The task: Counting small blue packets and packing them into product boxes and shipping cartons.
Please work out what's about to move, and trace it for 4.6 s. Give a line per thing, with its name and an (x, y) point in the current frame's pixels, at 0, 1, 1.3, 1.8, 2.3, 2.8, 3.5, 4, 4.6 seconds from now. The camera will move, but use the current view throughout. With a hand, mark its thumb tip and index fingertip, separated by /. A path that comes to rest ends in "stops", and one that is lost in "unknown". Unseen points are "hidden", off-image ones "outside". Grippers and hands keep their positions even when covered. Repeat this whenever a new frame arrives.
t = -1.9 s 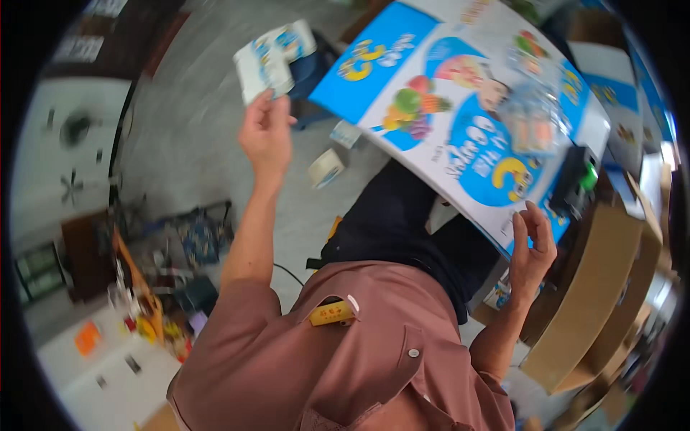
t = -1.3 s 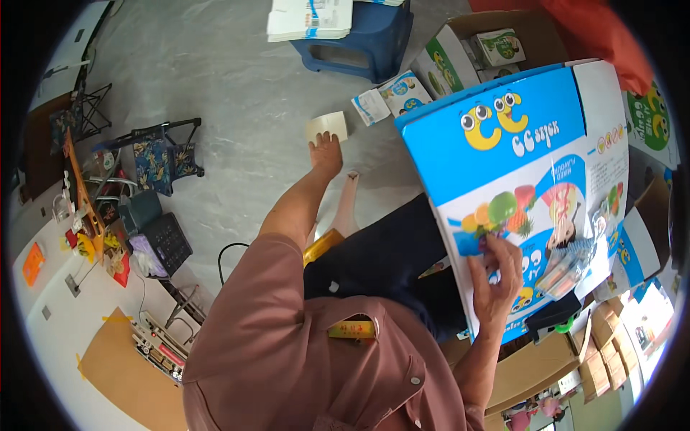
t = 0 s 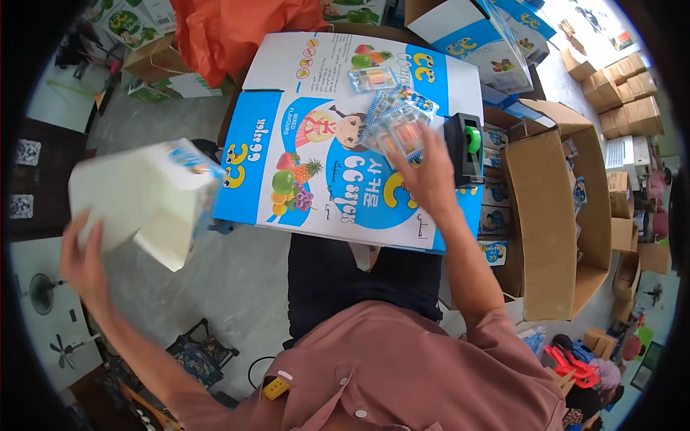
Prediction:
small white and blue product box with flip lid: (156, 205) (280, 129) stops
thick stack of blue packets: (401, 134) (409, 155) (392, 166) (387, 168) (383, 170) (385, 177) (389, 165) (390, 182) (388, 185)
left hand: (94, 228)/(85, 214) (391, 173)/(384, 166) (382, 167)/(382, 158) (385, 179)/(380, 160) (404, 182)/(396, 165) (409, 195)/(371, 140) (399, 191)/(368, 140) (389, 196)/(378, 153) (397, 202)/(381, 157)
right hand: (391, 158)/(410, 123) (412, 167)/(436, 140) (398, 188)/(419, 161) (393, 170)/(413, 152) (413, 174)/(407, 153) (386, 197)/(394, 153) (379, 189)/(391, 150) (385, 198)/(388, 169) (381, 200)/(384, 173)

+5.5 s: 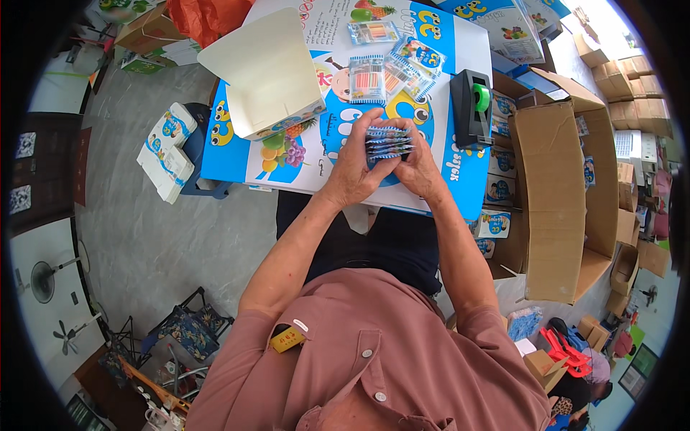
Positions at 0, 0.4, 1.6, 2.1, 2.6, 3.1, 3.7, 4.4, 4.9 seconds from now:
thick stack of blue packets: (388, 143) (383, 143) (371, 141) (374, 145) (385, 150) (383, 151) (376, 153) stops
clear blue-edged candy packet: (367, 79) (367, 79) (392, 120) hidden hidden hidden hidden hidden hidden
blue printed candy packet: (419, 56) (419, 56) (419, 56) (419, 56) (423, 60) (429, 67) (374, 127) hidden hidden
clear blue-edged candy packet: (406, 75) (406, 75) (406, 75) (406, 75) (406, 75) (406, 75) (406, 75) (371, 34) (387, 72)
clear blue-edged candy packet: (373, 32) (373, 32) (373, 32) (373, 32) (373, 32) (373, 32) (373, 32) (365, 29) (383, 68)
left hand: (396, 160)/(381, 112) (393, 157)/(378, 117) (385, 160)/(367, 124) (387, 165)/(362, 121) (392, 170)/(377, 134) (392, 173)/(377, 134) (389, 172)/(369, 123) (389, 171)/(372, 132) (385, 173)/(369, 132)
right hand: (378, 156)/(382, 128) (383, 159)/(382, 130) (401, 119)/(395, 114) (387, 85)/(381, 70) (417, 66)/(427, 53) (424, 76)/(421, 66) (397, 107)/(364, 103) (382, 41)/(368, 14) (381, 87)/(375, 69)

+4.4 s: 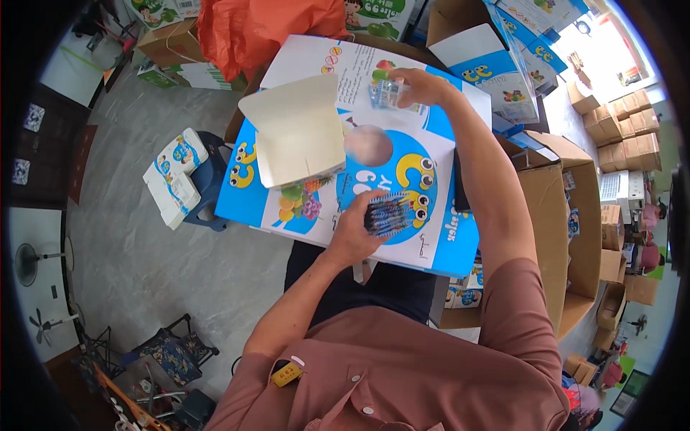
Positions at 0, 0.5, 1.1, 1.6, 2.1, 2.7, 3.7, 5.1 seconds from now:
thick stack of blue packets: (389, 214) (386, 215) (374, 211) (367, 207) (352, 212) (344, 214) (366, 209) (378, 205)
clear blue-edged candy packet: (388, 96) (402, 138) hidden hidden hidden hidden hidden hidden
clear blue-edged candy packet: (385, 92) (400, 136) hidden hidden hidden hidden hidden hidden
few blue candy packets: hidden hidden hidden hidden hidden (545, 189) (592, 205) (420, 163)
left hand: (393, 230)/(383, 194) (390, 232)/(381, 194) (381, 230)/(363, 182) (371, 226)/(352, 183) (353, 233)/(337, 196) (346, 235)/(335, 205) (369, 233)/(349, 192) (389, 232)/(371, 171)
right hand: (398, 105)/(388, 76) (395, 152)/(390, 133) (379, 171)/(359, 148) (583, 225)/(590, 220) (554, 218)/(555, 203) (548, 185)/(550, 188) (589, 214)/(590, 207) (416, 170)/(409, 167)

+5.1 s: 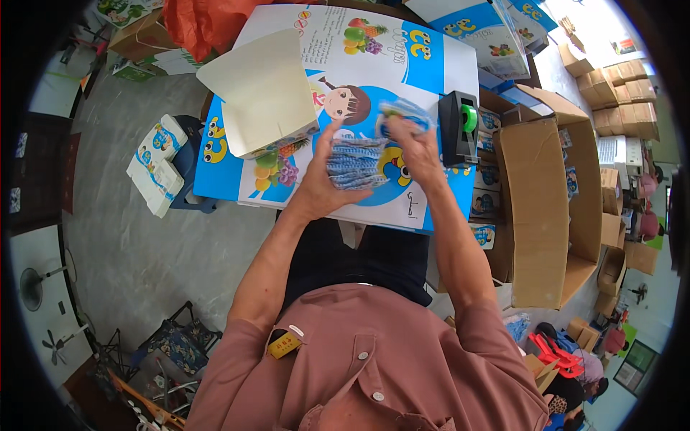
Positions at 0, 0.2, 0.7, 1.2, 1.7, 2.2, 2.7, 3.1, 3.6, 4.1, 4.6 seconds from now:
small white and blue product box with flip lid: (264, 99) (264, 99) (264, 99) (264, 99) (264, 99) (262, 84) (259, 83) (261, 76) (272, 85) stops
thick stack of blue packets: (356, 164) (367, 163) (366, 162) (372, 177) (308, 127) (269, 89) (271, 97) (257, 89) (278, 100) stops
few blue candy packets: (402, 119) (386, 138) (366, 125) hidden hidden hidden hidden hidden hidden hidden hidden
left hand: (373, 192)/(348, 130) (376, 196)/(338, 124) (375, 203)/(335, 128) (382, 202)/(354, 140) (359, 172)/(306, 106) (294, 102)/(283, 81) (286, 112)/(248, 93) (279, 101)/(273, 93) (399, 199)/(409, 169) (561, 197)/(530, 189) (546, 205)/(535, 207)
right hand: (398, 125)/(390, 124) (400, 121)/(371, 134) (399, 116)/(363, 123) (396, 129)/(359, 116) (382, 68)/(358, 65) (304, 97)/(314, 91) (295, 101)/(304, 104) (296, 116)/(306, 107) (563, 225)/(565, 222) (520, 231)/(534, 217) (527, 191)/(544, 186)

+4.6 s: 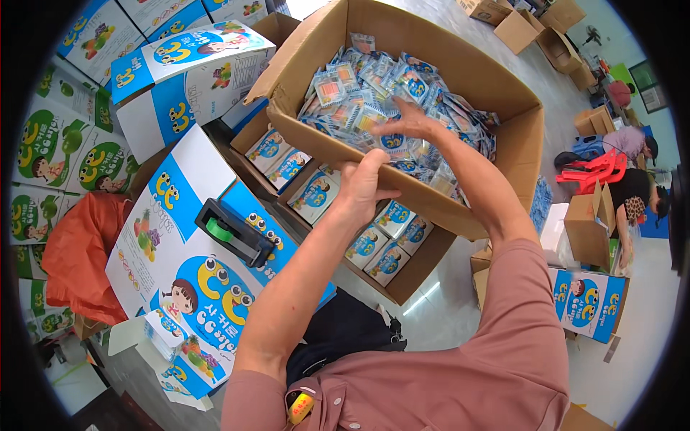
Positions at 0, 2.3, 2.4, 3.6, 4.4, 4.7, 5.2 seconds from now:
large handful of blue packets: (379, 121) outside outside (190, 258) stops
left hand: (383, 152)/(384, 159) (339, 277)/(317, 242) (275, 304)/(249, 274) (209, 317)/(195, 315) (198, 342)/(200, 328) (202, 349)/(201, 337) (212, 344)/(194, 337)
right hand: (375, 137)/(395, 99) outside outside (174, 261)/(183, 247) (169, 274)/(178, 255) (177, 283)/(183, 270) (163, 304)/(162, 282)

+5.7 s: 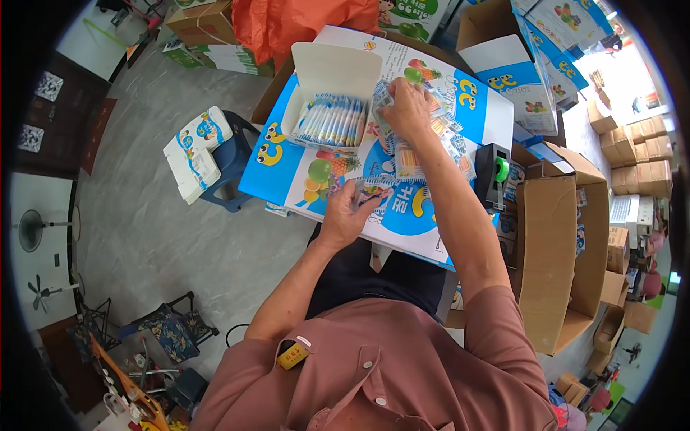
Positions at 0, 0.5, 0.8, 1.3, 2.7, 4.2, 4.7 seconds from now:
thin stack of blue packets: (373, 192) (366, 191) (369, 190) (371, 198) (366, 195) (377, 215) (385, 207)
clear blue-edged candy packet: (386, 105) (416, 148) (404, 183) (399, 193) (398, 194) (409, 209) (399, 201)
left hand: (380, 200)/(376, 185) (369, 197)/(368, 184) (374, 202)/(372, 178) (371, 206)/(369, 175) (371, 204)/(371, 183) (376, 223)/(385, 193) (379, 219)/(381, 193)
right hand: (383, 112)/(392, 86) (409, 158)/(413, 142) (395, 194)/(395, 180) (389, 200)/(389, 185) (390, 203)/(388, 188) (396, 216)/(397, 205) (416, 201)/(403, 203)

